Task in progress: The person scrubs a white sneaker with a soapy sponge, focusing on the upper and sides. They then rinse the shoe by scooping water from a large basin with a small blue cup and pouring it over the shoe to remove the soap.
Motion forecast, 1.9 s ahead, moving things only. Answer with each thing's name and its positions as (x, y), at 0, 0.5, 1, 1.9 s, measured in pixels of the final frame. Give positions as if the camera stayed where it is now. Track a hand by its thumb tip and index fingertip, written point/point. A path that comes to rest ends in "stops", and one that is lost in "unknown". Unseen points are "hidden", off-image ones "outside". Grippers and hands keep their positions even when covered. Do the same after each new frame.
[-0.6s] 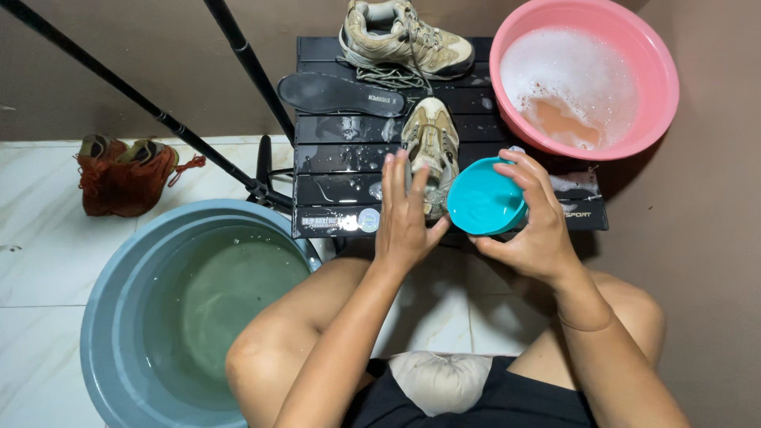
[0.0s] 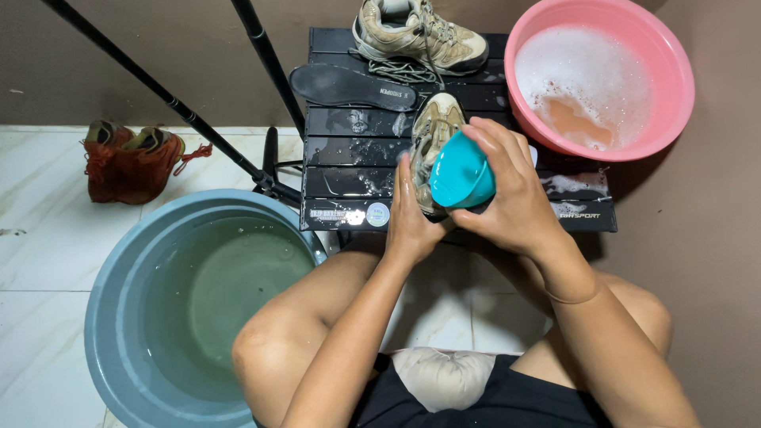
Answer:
small blue plastic cup: (461, 172) (494, 180) (286, 228) (280, 285)
left hand: (461, 218)/(403, 152) (445, 237)/(403, 169) (306, 269)/(263, 197) (279, 295)/(260, 279)
right hand: (449, 210)/(463, 126) (477, 215)/(511, 141) (308, 264)/(295, 196) (343, 283)/(335, 264)

